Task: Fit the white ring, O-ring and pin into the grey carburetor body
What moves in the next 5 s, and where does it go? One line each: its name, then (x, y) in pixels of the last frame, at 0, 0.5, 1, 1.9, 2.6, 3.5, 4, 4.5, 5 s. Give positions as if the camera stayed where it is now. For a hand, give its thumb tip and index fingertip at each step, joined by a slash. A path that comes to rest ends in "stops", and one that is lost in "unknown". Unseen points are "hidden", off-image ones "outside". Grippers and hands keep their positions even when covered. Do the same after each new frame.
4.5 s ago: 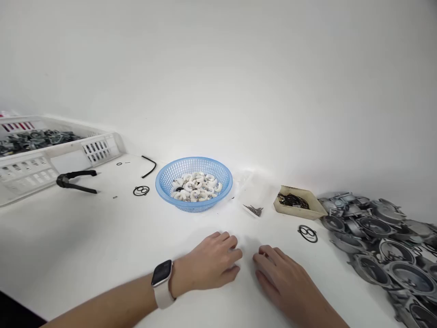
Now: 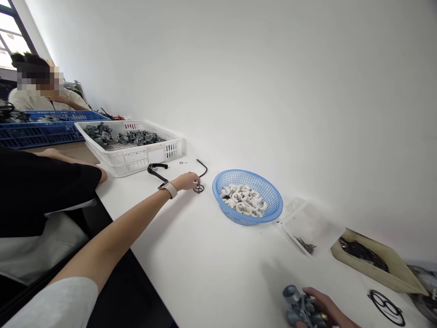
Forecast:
grey carburetor body: hidden hidden (308, 317) (303, 314) (301, 313) (298, 316) (300, 314) (300, 313) (298, 311)
white plastic ring: hidden hidden hidden hidden (271, 224) (307, 300) (326, 298) (310, 315) (308, 308)
left hand: (200, 186)/(200, 182) (197, 191)/(197, 186) (237, 246)/(243, 247) outside/(295, 293) outside/(298, 293) outside/(308, 293) outside/(296, 284) outside/(295, 301) (293, 323)/(294, 304)

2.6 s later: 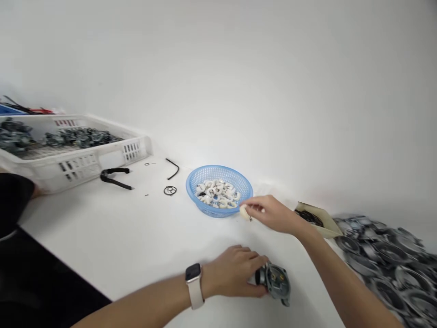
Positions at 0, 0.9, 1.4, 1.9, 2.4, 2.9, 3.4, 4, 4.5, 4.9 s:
white plastic ring: (244, 212) (277, 268) (289, 261) (279, 279) (278, 274) stops
small metal pin: hidden hidden hidden hidden hidden hidden hidden hidden (279, 229) (291, 268)
left hand: (269, 300)/(270, 265) (277, 312)/(277, 262) (271, 304)/(268, 258) (271, 295)/(268, 273) (268, 291)/(268, 275) (274, 293)/(277, 266) (277, 300)/(275, 271) (280, 302)/(274, 271) (276, 296)/(276, 270) (272, 289)/(279, 269)
right hand: (246, 206)/(245, 218) (281, 261)/(277, 267) (290, 258)/(289, 261) (280, 288)/(278, 282) (272, 279)/(277, 263) (287, 264)/(284, 259) (277, 197)/(274, 196) (266, 220)/(266, 214) (280, 230)/(282, 234) (290, 267)/(291, 271)

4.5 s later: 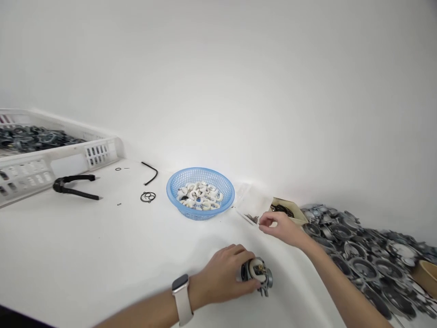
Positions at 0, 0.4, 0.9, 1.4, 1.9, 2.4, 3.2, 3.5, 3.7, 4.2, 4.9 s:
small metal pin: (258, 225) (269, 259) (268, 258) (268, 258) (265, 259) (267, 256) (266, 257) hidden hidden hidden hidden
left hand: (258, 288)/(257, 264) (255, 283)/(260, 262) (256, 275)/(260, 259) (255, 277)/(261, 261) (258, 281)/(261, 260) (258, 279)/(262, 260) (258, 275)/(261, 259) (256, 277)/(259, 260) (256, 276)/(261, 260) (252, 273)/(259, 260) (253, 274)/(258, 259)
right hand: (259, 226)/(261, 229) (269, 258)/(269, 262) (269, 263)/(267, 259) (268, 256)/(266, 259) (269, 256)/(262, 260) (271, 253)/(263, 263) (271, 258)/(262, 260) (268, 279)/(262, 261) (268, 275)/(262, 261) stops

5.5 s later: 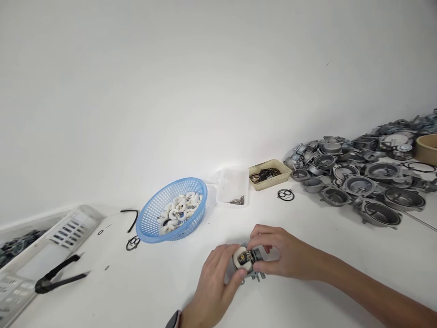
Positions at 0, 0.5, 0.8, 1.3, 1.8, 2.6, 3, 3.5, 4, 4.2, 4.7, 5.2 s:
left hand: (241, 267)/(243, 249) (246, 275)/(242, 246) stops
right hand: (256, 266)/(248, 257) (259, 261)/(245, 254) stops

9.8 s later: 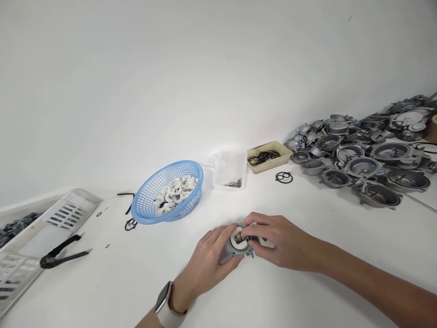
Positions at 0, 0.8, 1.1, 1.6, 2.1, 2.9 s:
right hand: (252, 239)/(242, 240) (253, 239)/(243, 242) (254, 240)/(243, 241) (253, 239)/(242, 241) (253, 238)/(241, 240) (247, 258)/(232, 229)

